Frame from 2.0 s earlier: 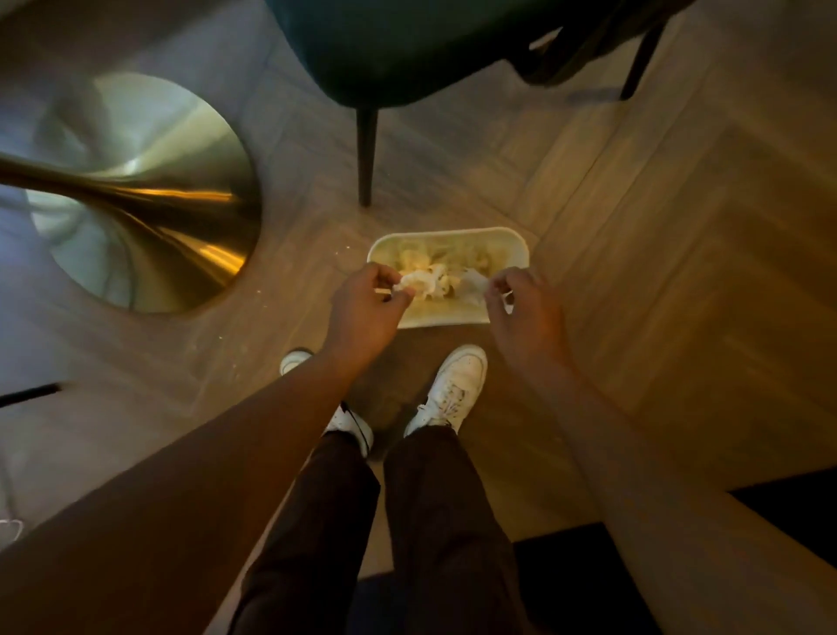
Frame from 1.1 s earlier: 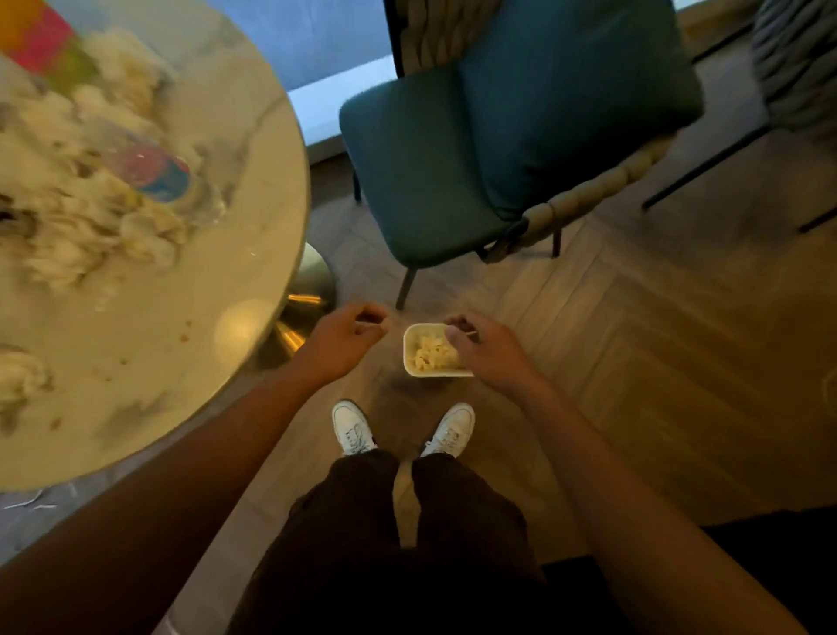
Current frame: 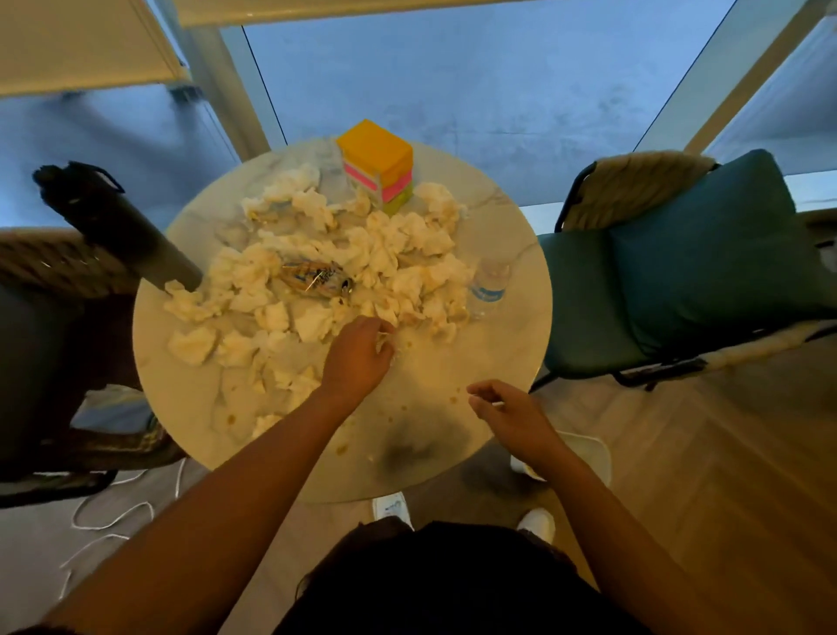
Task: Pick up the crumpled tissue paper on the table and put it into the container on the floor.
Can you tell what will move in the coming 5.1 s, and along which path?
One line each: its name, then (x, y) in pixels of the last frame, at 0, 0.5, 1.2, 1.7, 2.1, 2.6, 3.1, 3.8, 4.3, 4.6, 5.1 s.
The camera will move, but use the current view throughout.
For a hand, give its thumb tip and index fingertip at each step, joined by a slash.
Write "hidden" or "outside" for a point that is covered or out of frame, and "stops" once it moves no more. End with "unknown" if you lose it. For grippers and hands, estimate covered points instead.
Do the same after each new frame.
crumpled white tissue: hidden (384, 322) (422, 360) (473, 355) (470, 374) (572, 443) (693, 483) (582, 463) hidden hidden hidden
crumpled white tissue: (314, 321) (314, 321) (314, 321) (361, 340) (407, 359) (501, 402) (607, 463) (560, 453) hidden hidden hidden
left hand: (388, 346)/(389, 334) (389, 325)/(383, 313) (402, 360)/(392, 329) (369, 334)/(366, 325) (405, 354)/(406, 353) (507, 415)/(500, 397) (612, 469)/(603, 465) (561, 457)/(551, 450) (582, 451)/(578, 444) (631, 440)/(627, 433) (528, 427)/(534, 425)
right hand: (471, 397)/(467, 392) (459, 376)/(453, 370) (427, 349)/(420, 342) (486, 351)/(474, 348) (469, 380)/(473, 369) (565, 452)/(579, 428) (695, 484)/(694, 476) (588, 465)/(586, 465) (616, 451)/(611, 447) (678, 434)/(666, 425) (612, 421)/(598, 414)

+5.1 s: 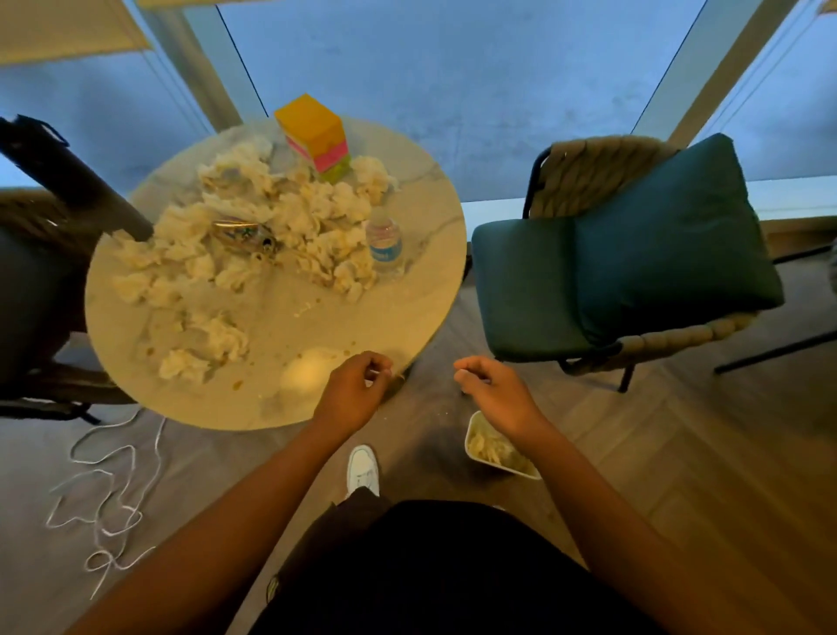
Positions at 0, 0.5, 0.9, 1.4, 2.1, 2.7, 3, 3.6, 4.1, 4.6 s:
crumpled white tissue: (353, 275) (353, 281) (349, 270) (362, 311) (402, 329) (409, 355) (464, 373) (573, 442) (526, 449) hidden
small stained tissue piece: hidden hidden (352, 261) (352, 261) (359, 267) (354, 322) (410, 357) (523, 423) (497, 428) hidden
left hand: (387, 373)/(392, 371) (336, 275)/(334, 271) (335, 265)/(328, 254) (329, 299)/(330, 292) (358, 270)/(359, 265) (357, 324)/(359, 316) (411, 365)/(420, 352) (520, 425)/(518, 423) (498, 437)/(494, 429) (498, 407)/(500, 404)
right hand: (461, 372)/(453, 366) (385, 322)/(380, 317) (381, 311)/(379, 309) (333, 305)/(343, 284) (374, 316)/(385, 308) (383, 342)/(394, 342) (448, 365)/(462, 355) (572, 436)/(579, 432) (531, 442)/(534, 439) (535, 423)/(532, 421)

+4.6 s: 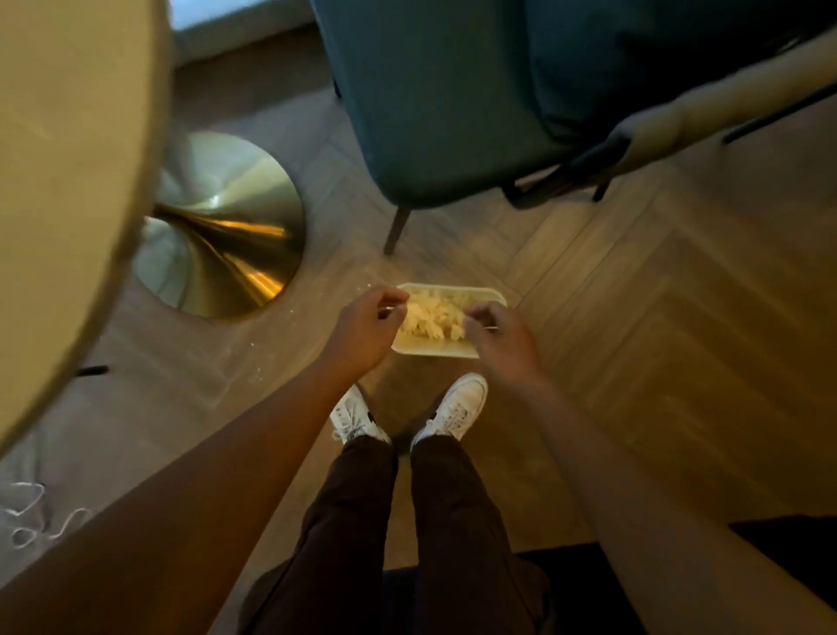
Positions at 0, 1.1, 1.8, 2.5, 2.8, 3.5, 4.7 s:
small stained tissue piece: outside outside outside outside outside (47, 273) (495, 360)
crumpled white tissue: hidden outside outside outside outside outside (413, 340)
left hand: (402, 305)/(406, 295) outside outside outside outside outside (423, 350)/(410, 337)
right hand: (468, 317)/(463, 312) outside outside outside outside outside (513, 371)/(511, 377)

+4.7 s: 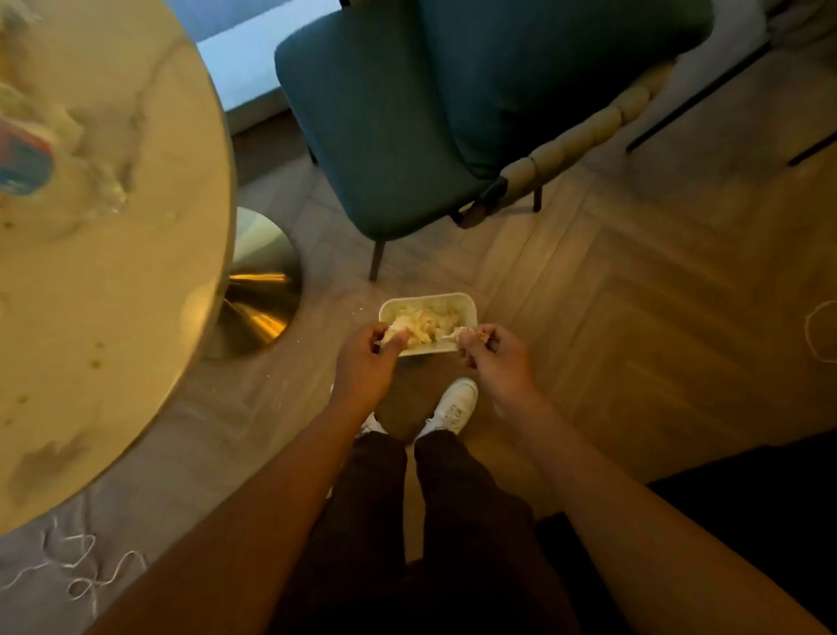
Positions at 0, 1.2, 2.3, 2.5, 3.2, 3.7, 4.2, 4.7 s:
left hand: (404, 329)/(395, 325) (373, 332)/(376, 323) outside outside outside outside outside outside
right hand: (465, 335)/(466, 340) (440, 327)/(432, 322) (27, 422)/(23, 416) outside outside outside outside outside

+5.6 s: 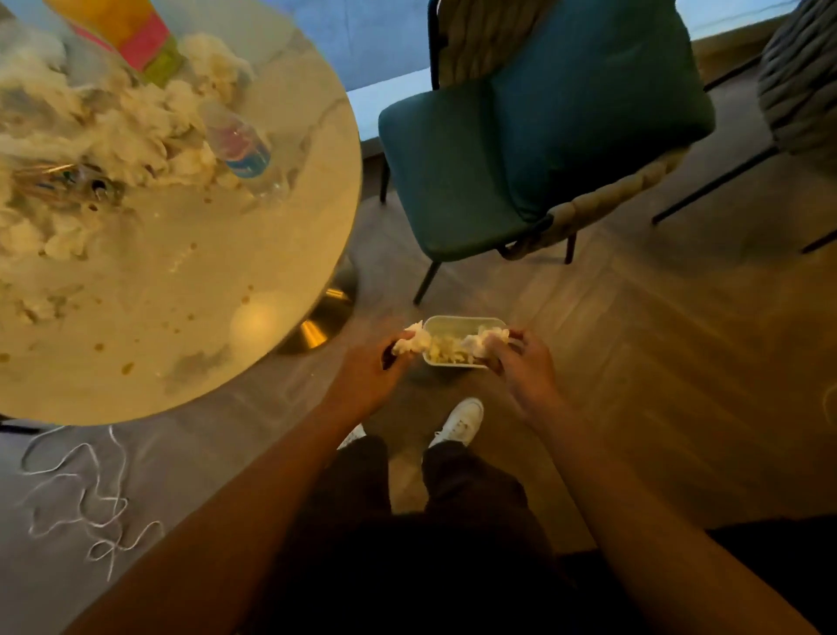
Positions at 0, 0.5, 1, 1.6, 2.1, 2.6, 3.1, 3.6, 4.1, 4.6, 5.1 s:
crumpled white tissue: (412, 340) (445, 344) hidden hidden hidden hidden hidden hidden hidden hidden hidden
thin translucent tissue sheet: hidden hidden hidden hidden hidden hidden hidden (65, 238) (129, 281) (148, 284) (109, 285)
crumpled stained tissue: (55, 294) (55, 294) (55, 294) (55, 294) (55, 294) (55, 294) (55, 294) (55, 294) (55, 294) (82, 271) outside
left hand: (411, 355)/(413, 336) (451, 340)/(446, 339) (449, 345)/(439, 338) (418, 286)/(417, 279) (275, 306)/(275, 301) (103, 306)/(113, 279) (96, 290)/(109, 271) (68, 283)/(55, 271) (71, 320)/(61, 302) (62, 286)/(49, 255) outside
right hand: (486, 339)/(493, 331) (498, 346)/(493, 345) (484, 344)/(478, 343) (467, 293)/(463, 287) (342, 288)/(333, 289) (180, 283)/(174, 285) (141, 272)/(137, 272) (71, 223)/(73, 249) (137, 289)/(118, 274) (173, 270)/(149, 276) (106, 293)/(123, 289)

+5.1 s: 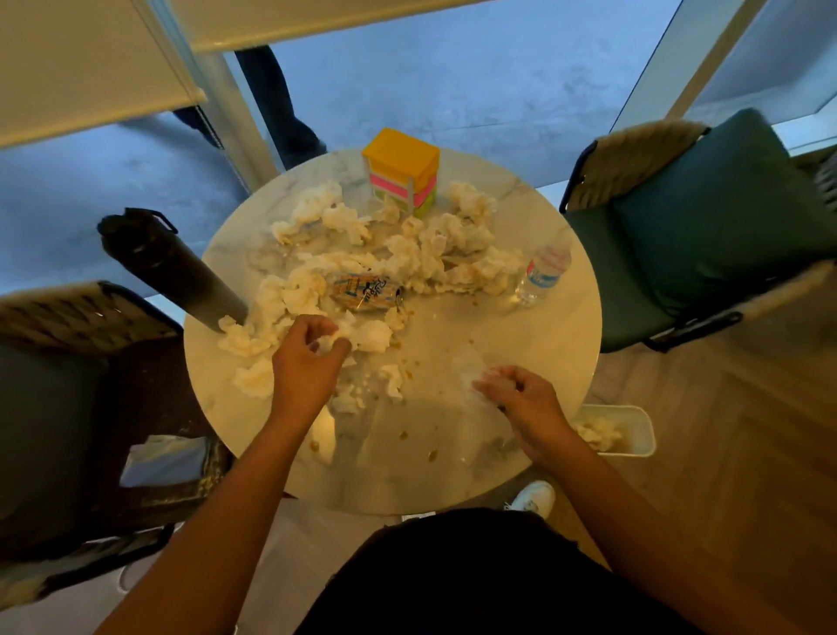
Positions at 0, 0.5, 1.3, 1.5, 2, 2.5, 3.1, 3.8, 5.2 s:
thin translucent tissue sheet: (472, 376) (530, 404) (728, 446) (735, 448) (643, 426) hidden hidden hidden hidden
crumpled stained tissue: (331, 339) (482, 380) (689, 428) (692, 436) (617, 428) hidden hidden hidden hidden
small white tissue wad: (392, 380) (392, 380) (392, 380) (392, 380) (392, 380) (392, 380) (392, 380) (392, 380) (463, 351)
left hand: (344, 341)/(334, 331) (470, 381)/(484, 377) (703, 432)/(695, 417) (708, 436)/(699, 426) (628, 435)/(612, 424) (600, 441)/(598, 433) (677, 419)/(674, 408) (519, 432)/(519, 425) (429, 323)/(423, 322)
right hand: (474, 383)/(482, 380) (547, 409)/(550, 403) (742, 449)/(741, 446) (748, 454)/(747, 447) (656, 434)/(649, 424) (628, 439)/(622, 432) (739, 408)/(731, 396) (603, 416)/(596, 411) (477, 349)/(467, 337)

